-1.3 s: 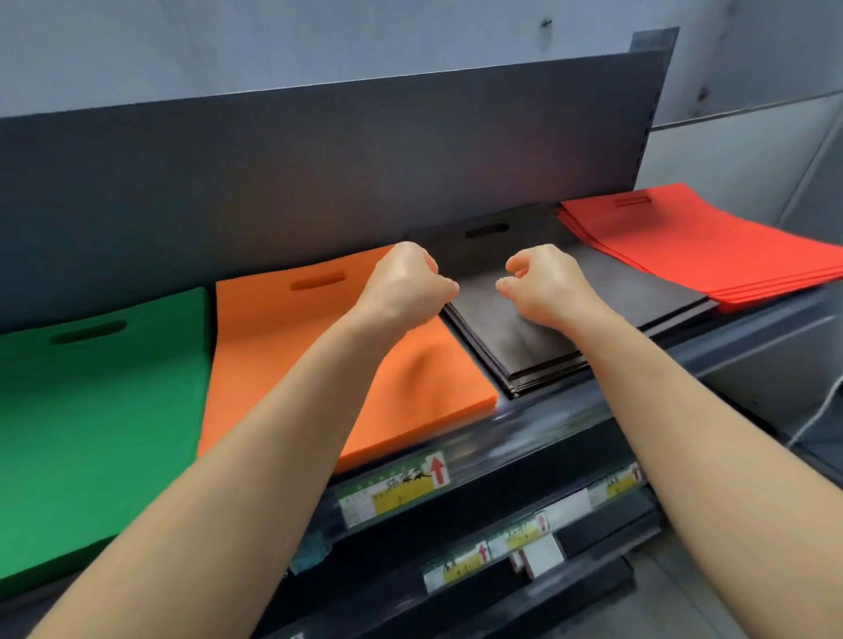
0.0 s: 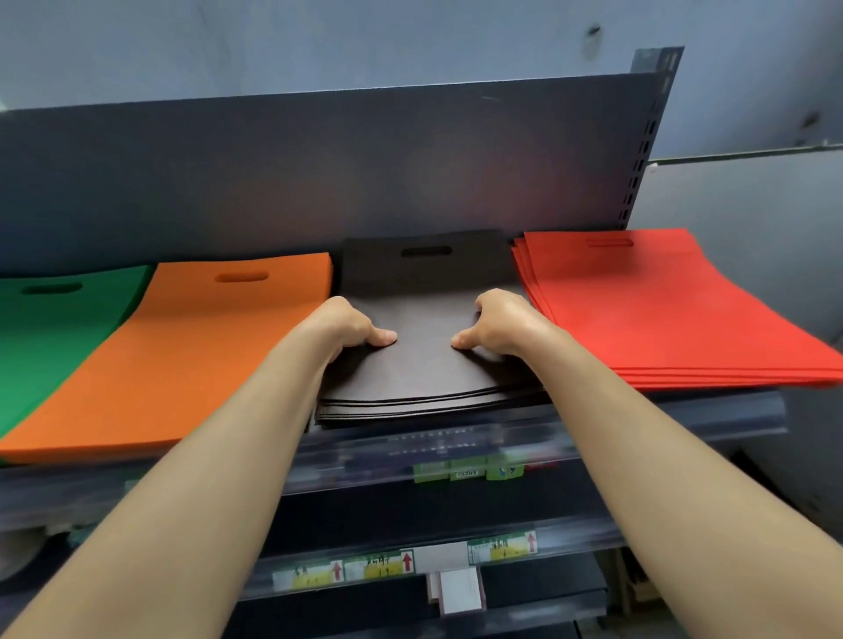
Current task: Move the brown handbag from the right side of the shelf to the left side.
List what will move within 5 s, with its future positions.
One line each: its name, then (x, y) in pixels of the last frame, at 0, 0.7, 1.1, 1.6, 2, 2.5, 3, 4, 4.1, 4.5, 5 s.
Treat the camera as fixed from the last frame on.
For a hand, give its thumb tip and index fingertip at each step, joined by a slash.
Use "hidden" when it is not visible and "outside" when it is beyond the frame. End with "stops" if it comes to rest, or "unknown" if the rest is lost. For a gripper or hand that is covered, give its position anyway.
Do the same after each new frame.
stack of dark brown bags: (428, 316) (404, 282) (398, 280) (418, 202) (432, 186) (436, 212) (434, 212) (429, 320) (428, 318) (428, 317) (429, 325)
left hand: (400, 335)/(360, 334) (348, 287)/(330, 258) (334, 281)/(312, 245) (339, 190)/(303, 166) (341, 160)/(317, 145) (361, 204)/(333, 191) (358, 204)/(332, 191) (368, 302)/(346, 298) (367, 299)/(344, 294) (371, 303)/(352, 304) (361, 299)/(344, 297)
right hand: (449, 340)/(480, 315) (451, 273)/(506, 270) (456, 266)/(471, 268) (489, 167)/(532, 133) (502, 157)/(551, 116) (495, 199)/(543, 168) (504, 214)/(540, 176) (501, 289)/(510, 279) (504, 289)/(507, 280) (506, 293)/(502, 288) (500, 288)/(491, 278)

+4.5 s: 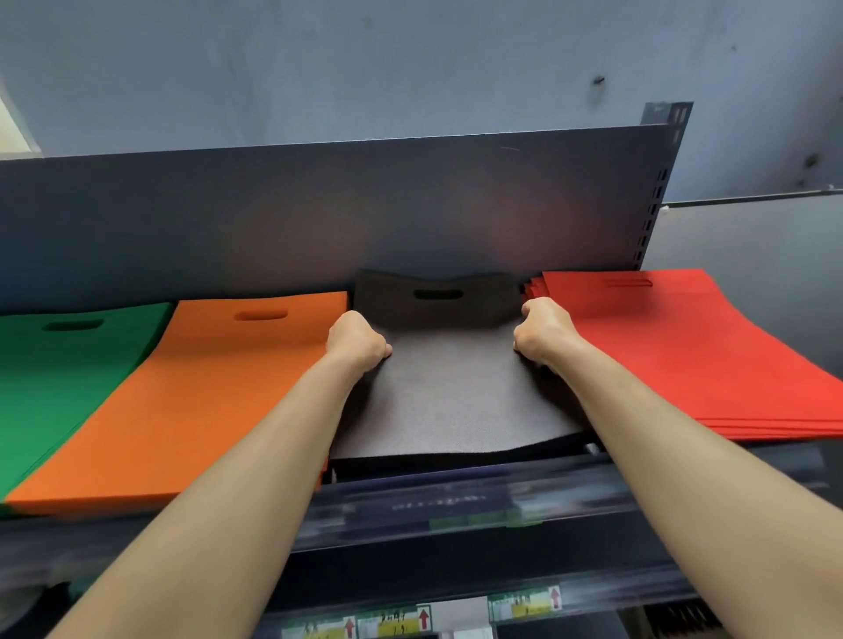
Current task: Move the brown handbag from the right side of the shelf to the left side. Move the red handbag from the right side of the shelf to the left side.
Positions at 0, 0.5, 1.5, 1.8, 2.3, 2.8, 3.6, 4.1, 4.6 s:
stack of red bags: (681, 352) (681, 352) (681, 352) (681, 352) (681, 352) (679, 352) (702, 257) (701, 230) (699, 224)
left hand: (391, 344)/(372, 345) (381, 341)/(366, 340) (291, 388)/(300, 377) (451, 338)/(453, 326) (620, 350)/(620, 353) (630, 344)/(598, 344) (635, 222)/(596, 210) (625, 226)/(593, 211) (635, 197)/(603, 178)
right hand: (527, 335)/(521, 330) (522, 331)/(511, 320) (358, 393)/(347, 358) (492, 353)/(486, 325) (750, 333)/(761, 329) (745, 357)/(734, 367) (773, 223)/(791, 198) (780, 227)/(807, 195) (803, 190)/(817, 152)

